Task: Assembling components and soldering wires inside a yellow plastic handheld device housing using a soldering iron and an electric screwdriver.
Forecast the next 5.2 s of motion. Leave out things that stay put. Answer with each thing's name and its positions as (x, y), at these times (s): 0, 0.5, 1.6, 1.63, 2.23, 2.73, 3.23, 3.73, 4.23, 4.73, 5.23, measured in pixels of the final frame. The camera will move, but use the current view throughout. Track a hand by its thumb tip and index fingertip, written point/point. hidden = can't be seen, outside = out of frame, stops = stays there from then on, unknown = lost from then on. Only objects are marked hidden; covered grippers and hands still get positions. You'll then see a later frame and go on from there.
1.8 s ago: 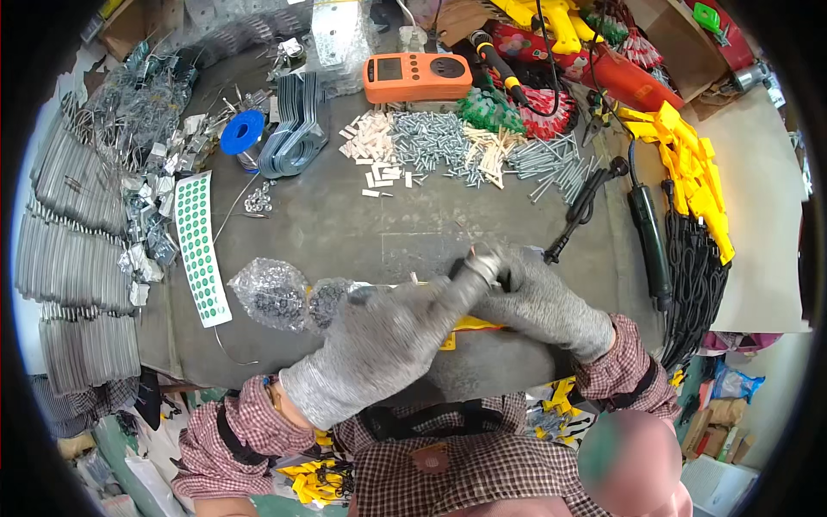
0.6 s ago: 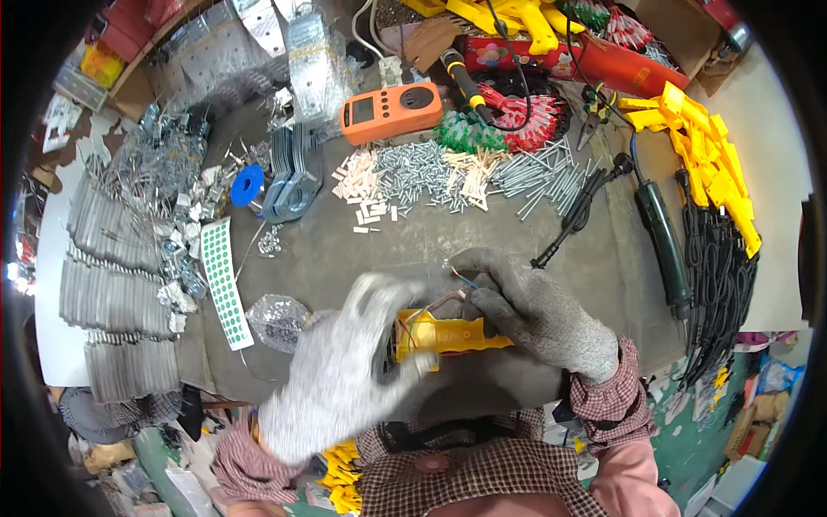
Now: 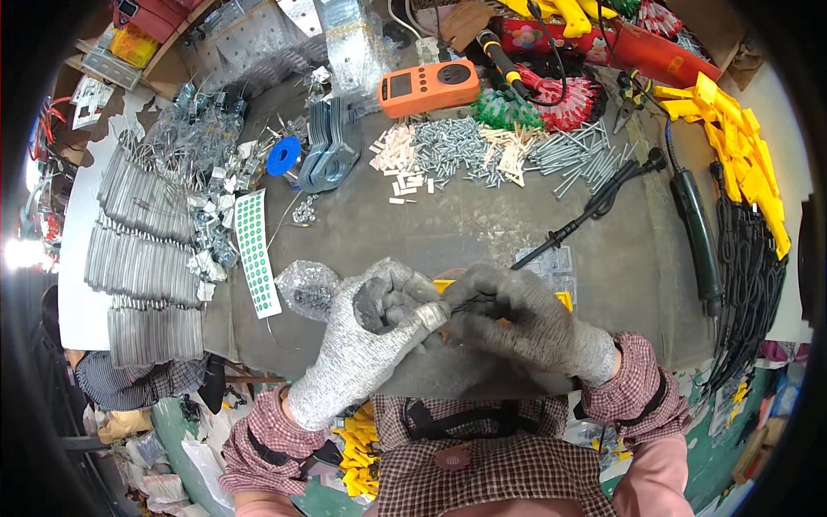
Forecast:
small white insulating sleeve: hidden hidden hidden hidden hidden hidden (419, 313) (434, 312) (450, 310) (465, 308) hidden
left hand: (438, 310)/(425, 296) (422, 319)/(433, 309) (444, 311)/(427, 331) (447, 311)/(427, 323) (391, 208)/(384, 201) (382, 246)/(384, 226) (420, 325)/(417, 302) (446, 325)/(451, 303) (441, 322)/(449, 303) (444, 316)/(436, 308) (447, 308)/(431, 296)
right hand: (451, 320)/(445, 305) (456, 318)/(454, 303) (460, 313)/(458, 292) (460, 315)/(457, 293) (465, 308)/(467, 290) (465, 300)/(464, 287) (459, 313)/(457, 303) (472, 314)/(456, 284) (471, 312)/(463, 291) (466, 319)/(461, 296) (469, 316)/(469, 298)

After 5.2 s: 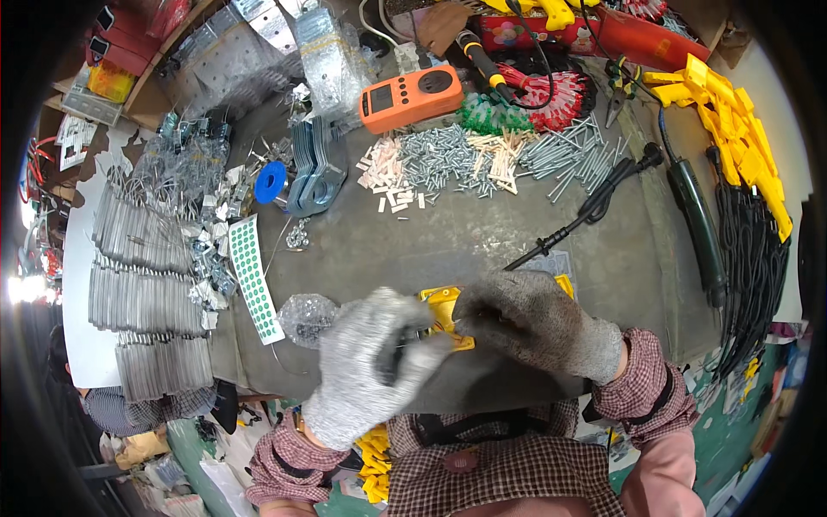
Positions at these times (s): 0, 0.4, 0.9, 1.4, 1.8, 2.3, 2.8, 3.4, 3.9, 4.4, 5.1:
yellow device housing with bubble-wrapped metal plate: (439, 311) (439, 311) (439, 311) (439, 311) (439, 311) (439, 311) (439, 311) (439, 311) (439, 311) (472, 312) (440, 317)
bundled black power cord with plug: (593, 208) (592, 206) (596, 210) (572, 235) (617, 298) (636, 242) (607, 272) stops
metal thermostat with probe wire: hidden hidden hidden hidden hidden hidden (468, 244) (518, 387) (584, 378) (617, 371) (558, 346)
left hand: (446, 329)/(430, 319) (415, 324)/(411, 317) (444, 337)/(422, 325) (468, 345)/(452, 338) (276, 174)/(278, 169) (273, 83)/(277, 86) (352, 242)/(330, 163) (327, 420)/(419, 387) (390, 467)/(440, 433) (439, 360)/(480, 306) (387, 360)/(383, 320)
right hand: (469, 334)/(468, 316) (463, 337)/(464, 319) (467, 337)/(466, 320) (579, 252)/(566, 235) (613, 309)/(615, 286) (541, 292)/(532, 274) (459, 273)/(458, 194) (511, 377)/(483, 336) (574, 419)/(564, 406) (634, 349)/(617, 325) (554, 343)/(531, 322)

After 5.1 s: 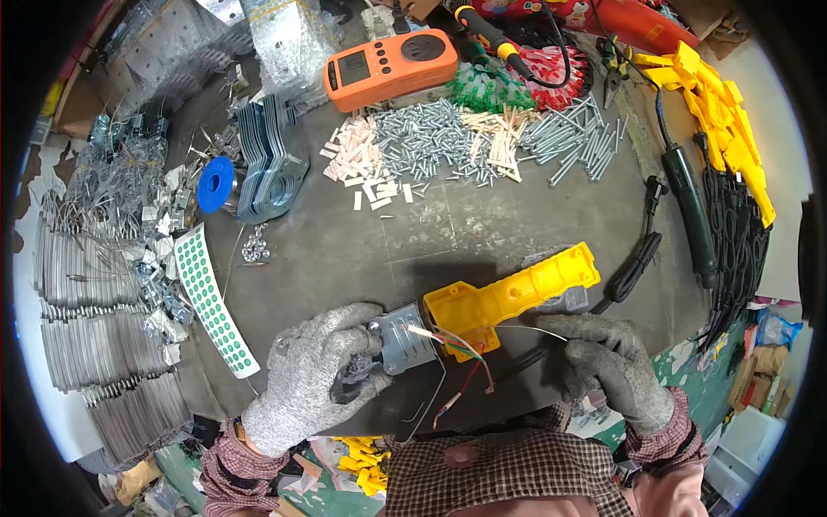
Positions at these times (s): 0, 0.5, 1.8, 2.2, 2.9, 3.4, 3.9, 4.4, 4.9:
yellow device housing with bubble-wrapped metal plate: (437, 326) (437, 331) (470, 303) (475, 311) (465, 296) (463, 303) (474, 293) (440, 326) (440, 326)
metal thermostat with probe wire: (575, 349) (565, 338) hidden (533, 341) (490, 334) (487, 337) (480, 330) (473, 323) (473, 323)
solder wire from blue spool: (229, 271) (229, 271) (229, 271) (229, 271) (229, 271) (229, 271) (229, 271) (216, 312) (212, 340)
left hand: (386, 384)/(376, 341) (387, 386)/(373, 350) (453, 410)/(458, 341) (458, 408)/(465, 342) (466, 401)/(459, 342) (459, 403)/(443, 315) (464, 409)/(485, 346) (228, 338)/(218, 324) (278, 435)/(271, 427)
right hand: (572, 347)/(542, 323) (562, 342)/(532, 317) (486, 377)/(473, 337) (524, 357)/(516, 325) (518, 346)/(475, 316) (514, 333)/(472, 309) (508, 348)/(474, 322) (551, 315)/(530, 275) (537, 125)/(548, 59)

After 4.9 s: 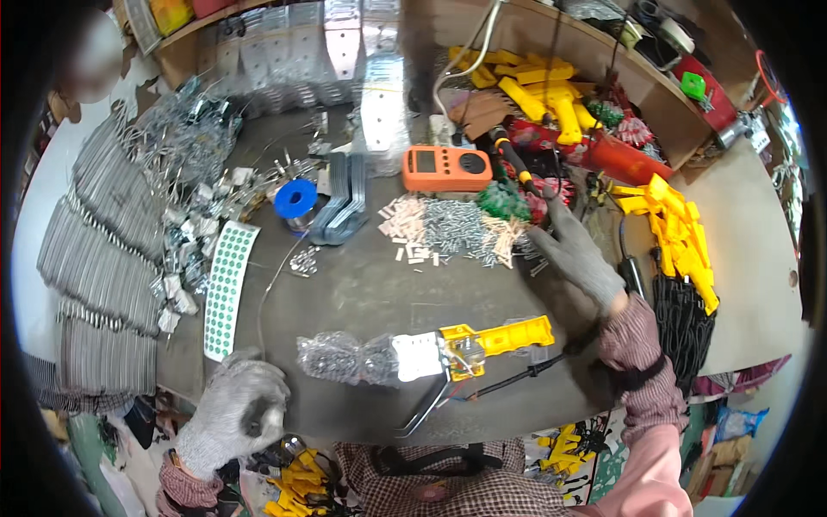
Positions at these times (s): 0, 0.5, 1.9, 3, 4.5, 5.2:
black and orange soldering iron: (519, 167) (591, 202) (559, 272) (541, 303) (560, 357) (558, 358)
solder wire from blue spool: (262, 308) (287, 267) (445, 373) (467, 376) hidden (295, 313)
left hand: (277, 415)/(278, 403) (392, 370)/(405, 337) (411, 387)/(432, 351) (439, 402)/(467, 372) (467, 402)/(487, 350) (454, 357)/(445, 338)
right hand: (533, 231)/(551, 187) (605, 188)/(597, 181) (583, 229)/(564, 238) (563, 261)/(547, 286) (604, 339)/(583, 336) (606, 335)/(585, 336)

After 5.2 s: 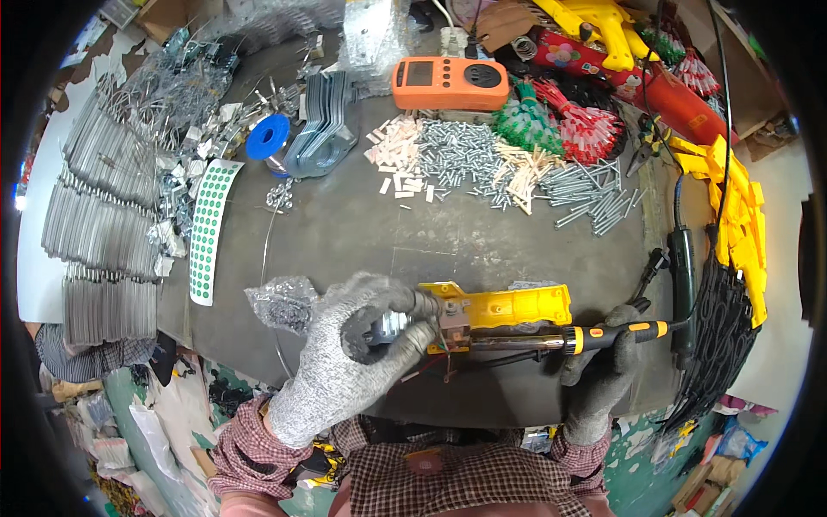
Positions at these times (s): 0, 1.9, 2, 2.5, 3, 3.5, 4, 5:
black and orange soldering iron: (572, 340) (574, 351) (574, 350) (575, 350) (577, 352) (578, 350) (582, 357) (585, 355)
left hand: (424, 327)/(418, 300) (436, 370)/(460, 321) (436, 369)/(461, 320) (430, 365)/(461, 319) (435, 365)/(463, 317) (433, 363)/(461, 319) (432, 362)/(460, 320) (430, 363)/(465, 315)
right hand: (636, 328)/(612, 319) (626, 344)/(608, 331) (627, 342)/(609, 330) (626, 342)/(609, 331) (624, 347)/(611, 330) (631, 342)/(613, 328) (634, 351)/(613, 335) (640, 351)/(622, 331)

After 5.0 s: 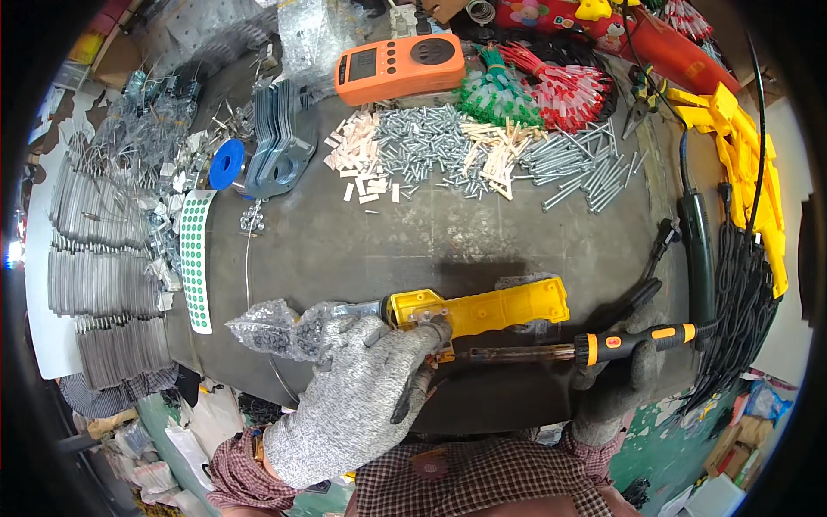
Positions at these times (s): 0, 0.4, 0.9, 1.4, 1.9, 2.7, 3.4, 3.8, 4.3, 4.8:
black and orange soldering iron: (588, 350) (585, 348) (585, 350) (587, 349) (582, 346) (578, 334) (563, 344) (573, 356) (581, 364) (574, 360)
left hand: (413, 377)/(443, 325) (412, 376)/(441, 326) (414, 377)/(443, 325) (415, 375)/(446, 326) (411, 378)/(440, 325) (402, 405)/(404, 398) (416, 411)/(441, 392) (422, 419)/(432, 402) (428, 430)/(446, 404) (424, 424)/(446, 404)
right hand: (648, 345)/(629, 319) (643, 346)/(626, 320) (642, 345)/(629, 319) (643, 347)/(627, 319) (638, 343)/(619, 322) (634, 338)/(617, 310) (629, 339)/(610, 320) (636, 355)/(613, 329) (648, 364)/(628, 330) (639, 358)/(620, 336)

